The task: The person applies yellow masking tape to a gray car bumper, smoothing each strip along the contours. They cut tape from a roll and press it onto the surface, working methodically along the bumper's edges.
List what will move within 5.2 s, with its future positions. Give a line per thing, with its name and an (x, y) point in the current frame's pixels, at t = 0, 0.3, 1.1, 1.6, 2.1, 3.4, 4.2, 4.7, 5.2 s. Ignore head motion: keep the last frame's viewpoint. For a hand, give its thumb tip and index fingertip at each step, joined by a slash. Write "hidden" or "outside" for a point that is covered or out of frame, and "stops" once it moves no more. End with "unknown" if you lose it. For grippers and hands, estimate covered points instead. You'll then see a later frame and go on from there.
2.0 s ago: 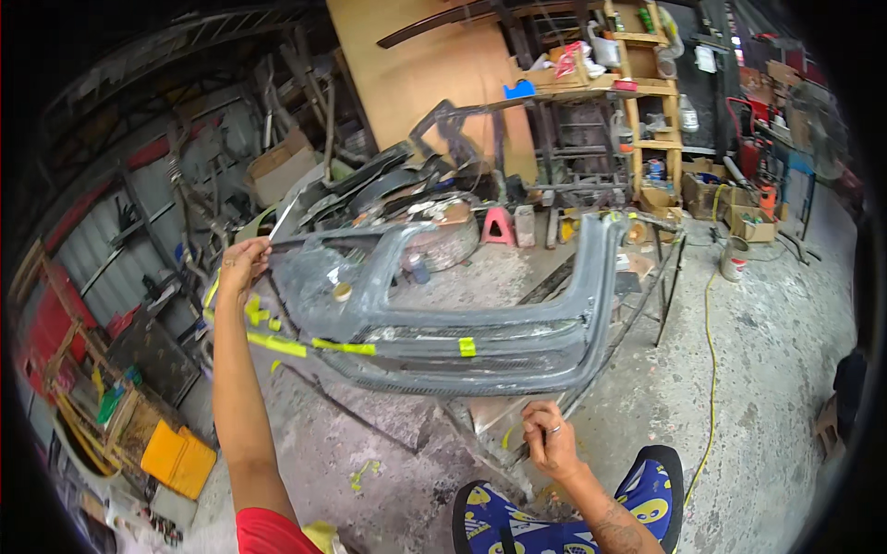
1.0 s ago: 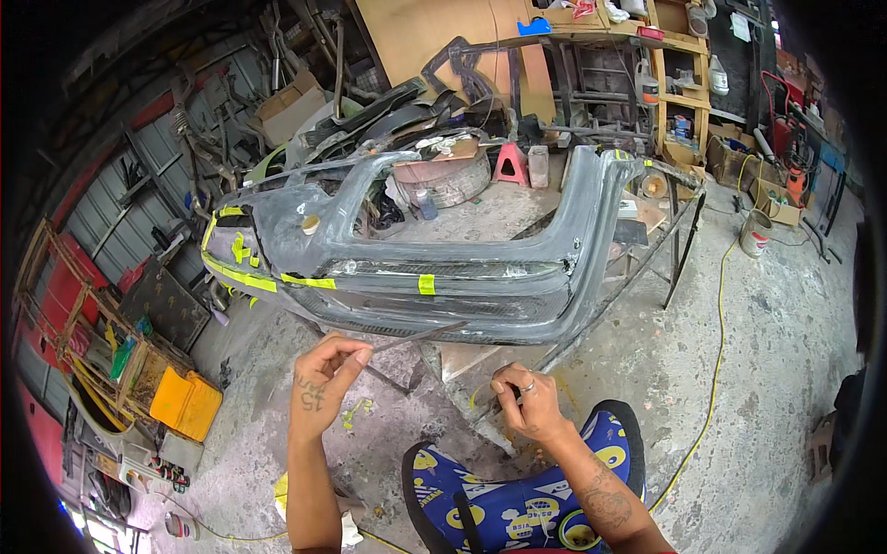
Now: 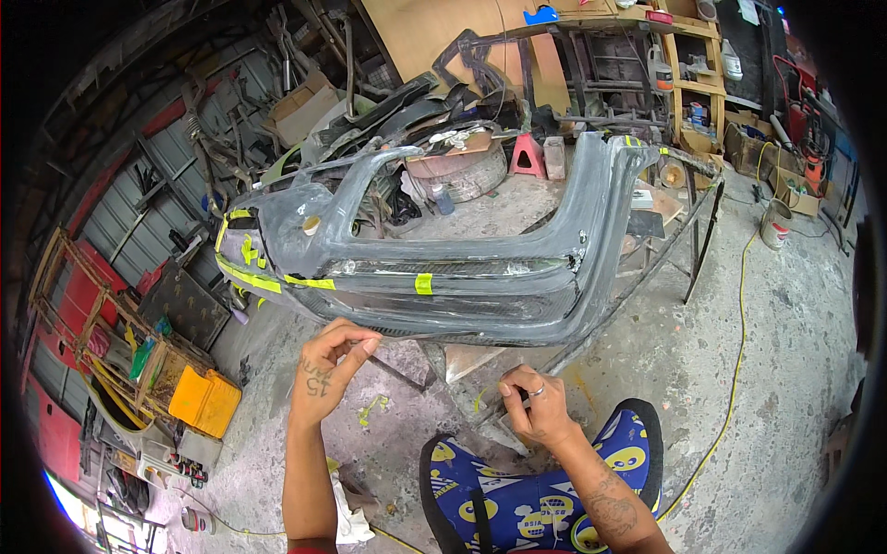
thin metal blade: (421, 337) (415, 335) (414, 333) (413, 329) (412, 327) (398, 325) stops
left hand: (374, 345)/(376, 338) (372, 344)/(376, 334) (387, 327)/(396, 327) (388, 313)/(402, 321) (383, 309)/(397, 320) (364, 307)/(380, 318) stops

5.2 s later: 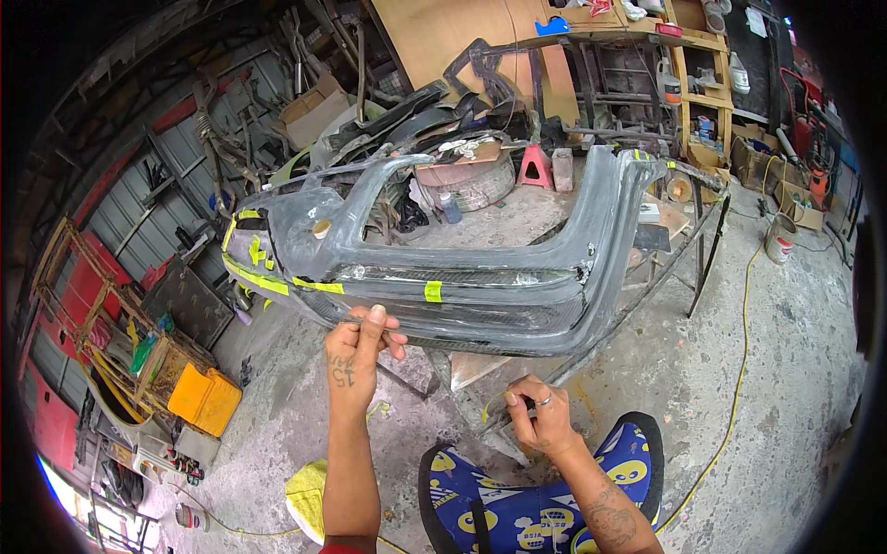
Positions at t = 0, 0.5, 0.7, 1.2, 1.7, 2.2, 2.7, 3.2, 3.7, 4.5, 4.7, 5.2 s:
thin metal blade: (407, 330) (400, 329) (404, 330) (406, 332) (402, 341) (410, 348) (413, 314) (408, 325) (297, 285) (321, 332) (334, 382) (359, 395)
left hand: (377, 308)/(393, 326) (368, 308)/(384, 325) (371, 309)/(388, 325) (372, 310)/(387, 324) (369, 322)/(384, 333) (383, 335)/(392, 342) (384, 289)/(395, 310) (381, 302)/(397, 316) (279, 287)/(298, 276) (318, 371)/(321, 363) (332, 420)/(332, 406) (366, 439)/(375, 425)

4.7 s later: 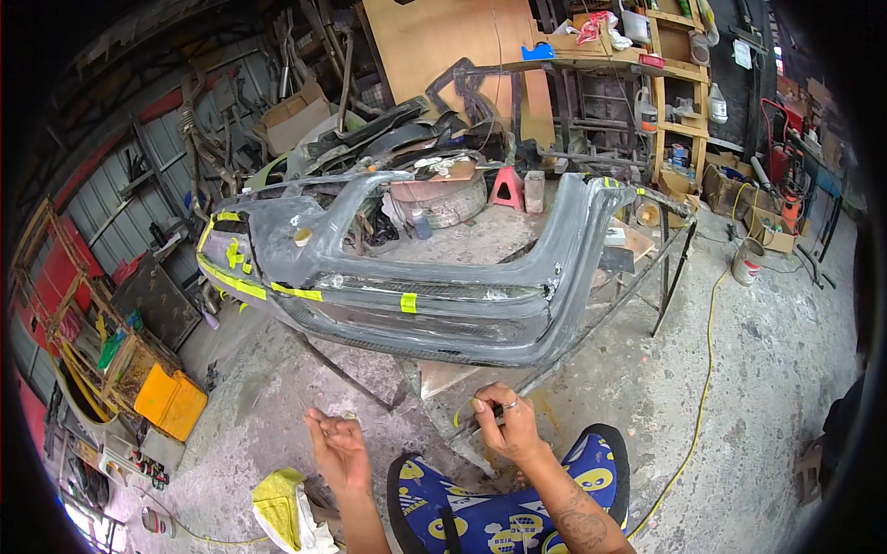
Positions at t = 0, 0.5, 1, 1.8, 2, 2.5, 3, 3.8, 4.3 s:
thin metal blade: (308, 388) (331, 401) (364, 406) (411, 397) (387, 391) (384, 368) (387, 405) (385, 325) (377, 317)
strip of yellow masking tape: (457, 417) (460, 414) (459, 413) (453, 417) (452, 418) (458, 403) (462, 407) (453, 346) (454, 338)
left hand: (304, 425)/(305, 411) (337, 445)/(347, 431) (370, 438)/(374, 431) (421, 424)/(443, 428) (426, 420)/(432, 427) (424, 395)/(426, 401) (444, 434)/(425, 414) (423, 344)/(421, 346) (420, 335)/(417, 336)
right hand: (474, 403)/(482, 395) (477, 404)/(487, 397) (478, 401)/(486, 394) (472, 414)/(472, 404) (480, 416)/(473, 407) (489, 404)/(487, 394) (487, 406)/(495, 400) (486, 349)/(490, 335) (487, 350)/(488, 336)

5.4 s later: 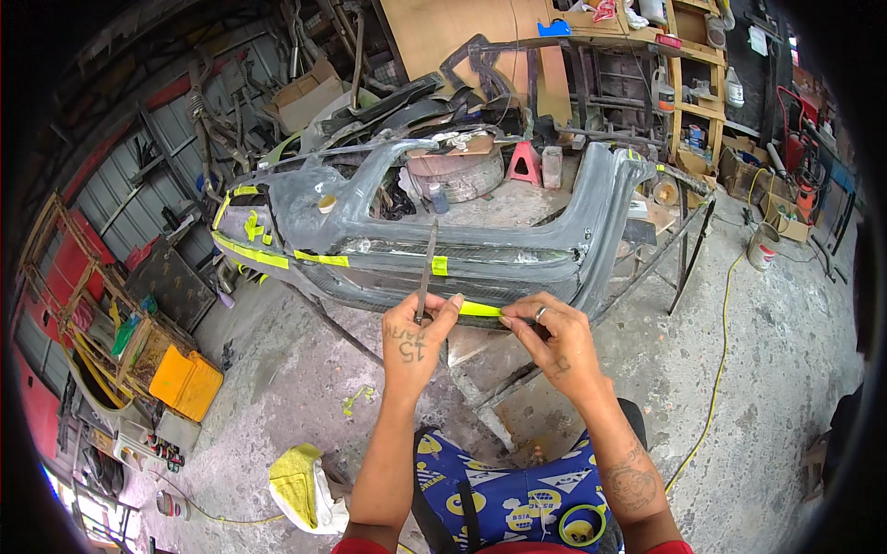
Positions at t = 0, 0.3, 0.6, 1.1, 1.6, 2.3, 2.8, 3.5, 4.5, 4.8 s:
thin metal blade: (427, 271) (404, 280) (424, 287) (431, 291) (439, 289) (451, 298) (454, 297) (452, 308) (446, 298) (439, 293)
left hand: (457, 298)/(449, 313) (443, 304)/(435, 300) (453, 314)/(448, 291) (450, 310)/(449, 292) (446, 309)/(444, 285) (447, 309)/(444, 301) (445, 312)/(447, 302) (435, 323)/(445, 308) (456, 321)/(450, 309) (447, 308)/(444, 302)
right hand: (510, 323)/(510, 314) (514, 318)/(515, 309) (511, 317)/(512, 306) (509, 317)/(509, 306) (508, 317)/(509, 307) (506, 319)/(506, 308) (506, 318)/(508, 309) (508, 317)/(509, 311) (501, 306)/(499, 299) (506, 310)/(505, 301)

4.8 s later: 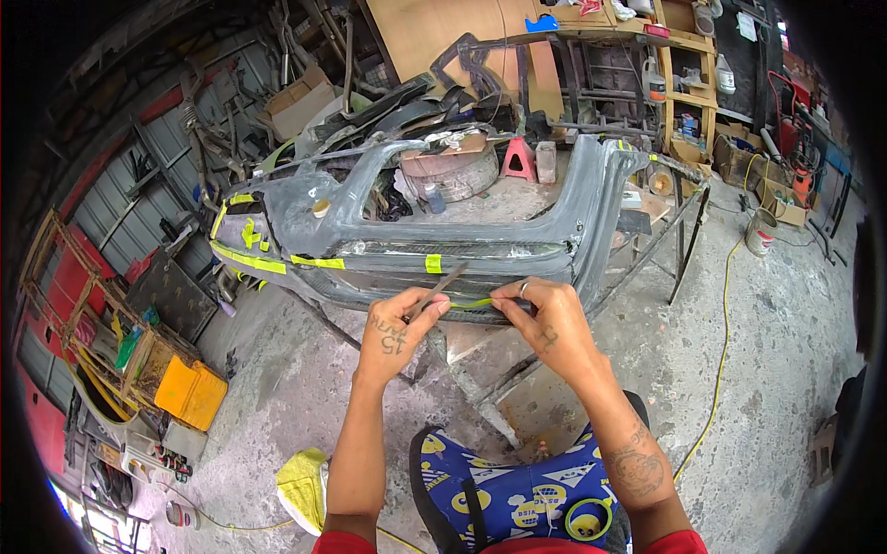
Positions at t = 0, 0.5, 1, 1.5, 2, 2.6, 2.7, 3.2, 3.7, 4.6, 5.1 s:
thin metal blade: (435, 291) (447, 294) (450, 299) (454, 291) (453, 290) (455, 290) (457, 290) (456, 287) (455, 289) (452, 285) (441, 293)

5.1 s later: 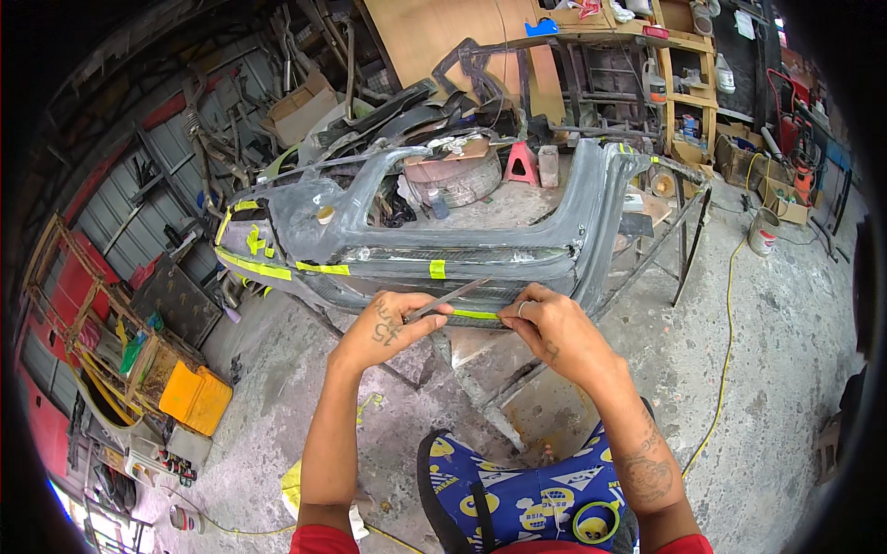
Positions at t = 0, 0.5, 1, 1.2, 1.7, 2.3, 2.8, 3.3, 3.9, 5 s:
thin metal blade: (446, 298) (450, 302) (456, 300) (447, 288) (451, 293) (478, 302) (460, 296) (481, 299) (484, 300) (450, 307)
left hand: (448, 322)/(449, 308) (455, 331)/(453, 309) (458, 324)/(458, 309) (454, 312)/(453, 311) (457, 312)/(454, 312) (457, 332)/(483, 308) (441, 327)/(464, 307) (457, 329)/(483, 307) (463, 329)/(493, 298) (439, 335)/(457, 310)

